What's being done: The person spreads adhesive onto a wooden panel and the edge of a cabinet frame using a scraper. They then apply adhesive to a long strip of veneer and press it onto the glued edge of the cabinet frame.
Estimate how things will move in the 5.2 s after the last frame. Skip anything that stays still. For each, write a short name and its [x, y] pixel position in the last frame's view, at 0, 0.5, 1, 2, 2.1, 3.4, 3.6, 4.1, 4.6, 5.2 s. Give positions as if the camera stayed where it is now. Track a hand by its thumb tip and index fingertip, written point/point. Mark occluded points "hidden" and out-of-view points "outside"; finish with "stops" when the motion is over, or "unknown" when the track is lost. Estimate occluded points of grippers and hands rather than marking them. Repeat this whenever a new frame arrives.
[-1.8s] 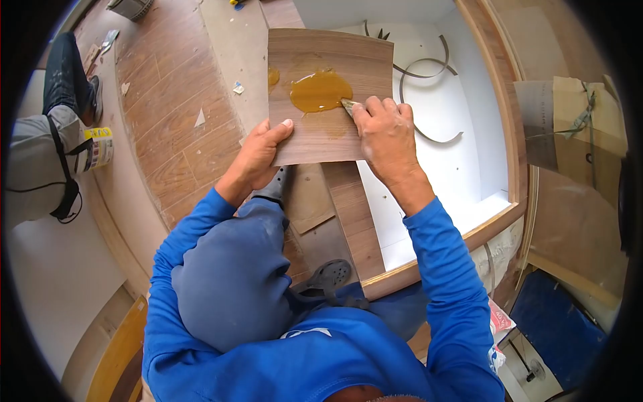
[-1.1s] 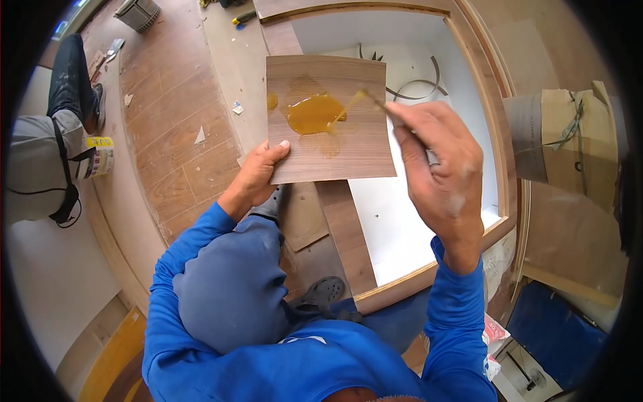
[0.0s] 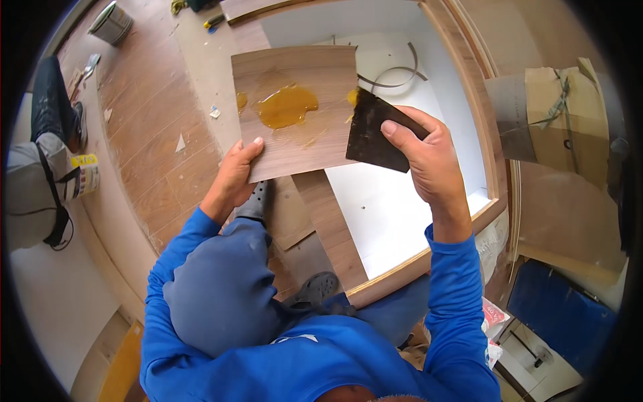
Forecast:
dark flat scraper: [384, 132] [456, 143] [508, 200] [498, 207] [499, 208] [491, 204] [491, 199] [491, 199] [490, 205] [490, 209]
left hand: [261, 137]/[270, 131] [258, 139]/[263, 138] stops
right hand: [385, 125]/[378, 109] [463, 150]/[463, 132] [513, 203]/[509, 196] [500, 218]/[494, 206] [501, 218]/[496, 208] [501, 195]/[493, 196] [503, 195]/[494, 194] [504, 199]/[494, 200] stops

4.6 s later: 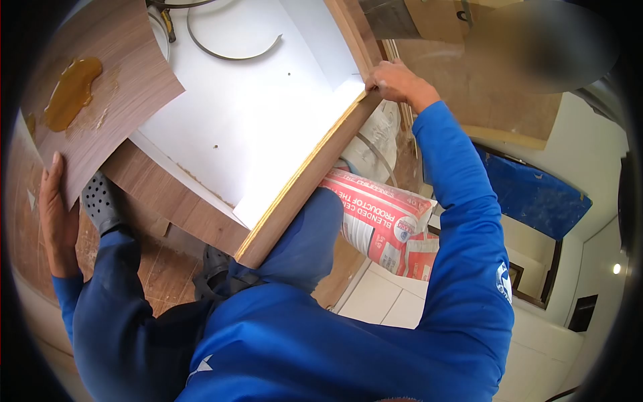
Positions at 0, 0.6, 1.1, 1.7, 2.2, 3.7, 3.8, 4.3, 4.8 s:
wood-grain panel with adhesive: [98, 84] [99, 84] [98, 83] [97, 87] [85, 127] [100, 102] stops
dark flat scraper: [370, 89] [372, 94] [366, 95] [376, 92] [294, 166] [336, 133] [338, 131] [346, 119] [333, 130]
right hand: [385, 82]/[374, 87] [381, 81]/[373, 86] [376, 83]/[369, 89] [377, 83]/[370, 73] [316, 177]/[296, 164] [346, 125]/[342, 128] [353, 108]/[348, 112] [363, 114]/[352, 114] [347, 116]/[341, 119]

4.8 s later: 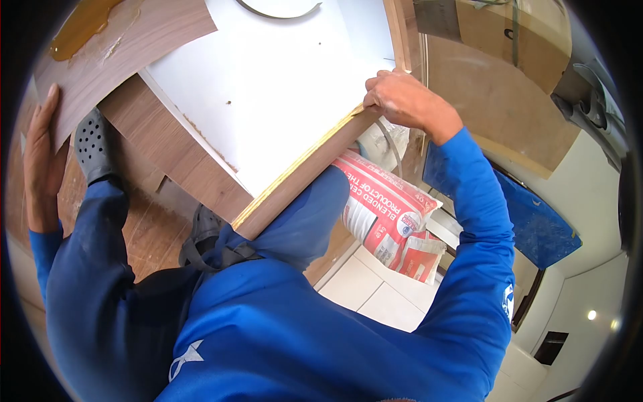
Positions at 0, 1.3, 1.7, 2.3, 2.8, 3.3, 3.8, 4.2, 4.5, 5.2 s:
wood-grain panel with adhesive: [113, 32] [91, 61] [80, 82] [91, 63] [108, 45] outside outside outside outside outside
dark flat scraper: [363, 109] [324, 137] [295, 156] [323, 138] [388, 46] outside outside [487, 5] hidden [572, 55]
right hand: [381, 98]/[373, 99] [336, 119]/[333, 124] [314, 143]/[307, 145] [337, 129]/[338, 129] [408, 51]/[394, 26] outside outside [527, 26]/[537, 15] unknown

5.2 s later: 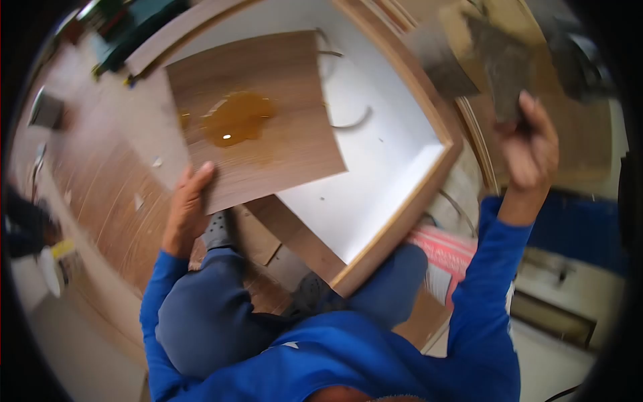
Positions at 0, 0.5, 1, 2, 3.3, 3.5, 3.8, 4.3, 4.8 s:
wood-grain panel with adhesive: [256, 119] [315, 98] [374, 98] [368, 124] [374, 121] [374, 116] [378, 111] [385, 113] [377, 116]
dark flat scraper: [502, 68] [520, 174] [438, 165] [479, 147] [503, 152] [443, 134] [425, 151] [415, 136] [496, 127]
left hand: [203, 164]/[208, 155] [253, 127]/[258, 115] [326, 92]/[326, 92] [333, 110]/[338, 114] [343, 116]/[348, 118] [341, 112]/[347, 114] stops
right hand: [525, 93]/[524, 80] [528, 174]/[532, 164] [448, 183]/[444, 161] [485, 167]/[487, 146] [496, 154]/[511, 123] [452, 168]/[454, 136] [429, 170]/[430, 147] [421, 160]/[423, 141] [497, 151]/[505, 125]

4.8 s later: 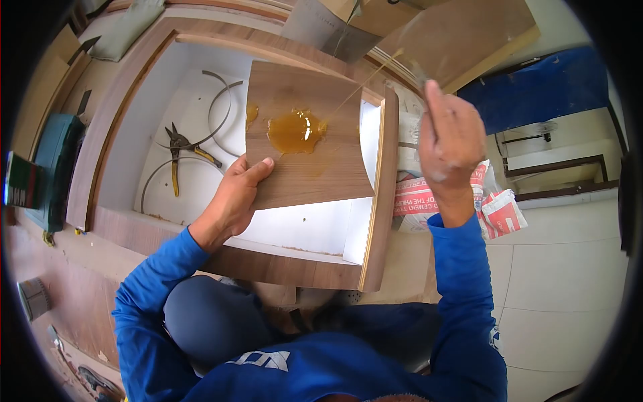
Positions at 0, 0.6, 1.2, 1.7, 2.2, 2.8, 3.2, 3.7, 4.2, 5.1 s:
wood-grain panel with adhesive: [306, 137] [303, 136] [266, 126] [219, 135] [215, 141] stops
dark flat scraper: [423, 85] [432, 98] [411, 109] [393, 117] [387, 117] [392, 112] [387, 116] [390, 114] [389, 115] [392, 111]
left hand: [272, 155]/[279, 148] [270, 155]/[277, 150] [228, 157]/[231, 147] [177, 177]/[186, 166] [177, 182]/[183, 173] stops
right hand: [435, 106]/[432, 81] [434, 100]/[430, 76] [413, 93]/[418, 90] [393, 102]/[399, 103] [389, 98]/[392, 98] [393, 89]/[397, 88] [388, 94]/[392, 93] [390, 92]/[394, 93] [390, 98]/[393, 100] [394, 94]/[398, 96]

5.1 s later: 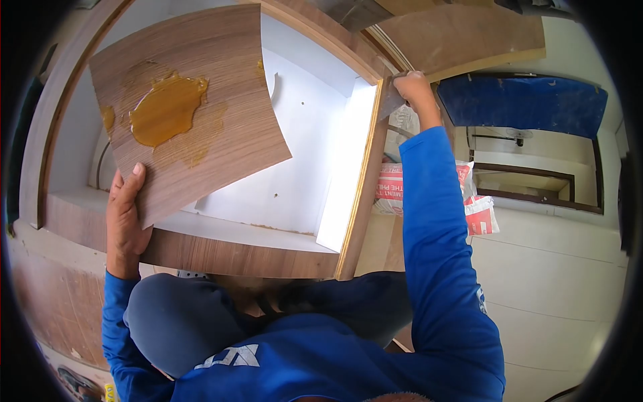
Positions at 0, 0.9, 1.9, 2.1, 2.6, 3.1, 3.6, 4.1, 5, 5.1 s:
dark flat scraper: [392, 95] [390, 93] [396, 95] [404, 95] [384, 96] [436, 108] [406, 121] [419, 122] [385, 100] [381, 100]
right hand: [399, 79]/[401, 81] [399, 75]/[400, 78] [406, 76]/[407, 78] [411, 79]/[409, 82] [391, 78]/[391, 81] [439, 92]/[438, 91] [410, 103]/[405, 102] [421, 99]/[424, 95] [407, 102]/[398, 96] [404, 104]/[395, 99]

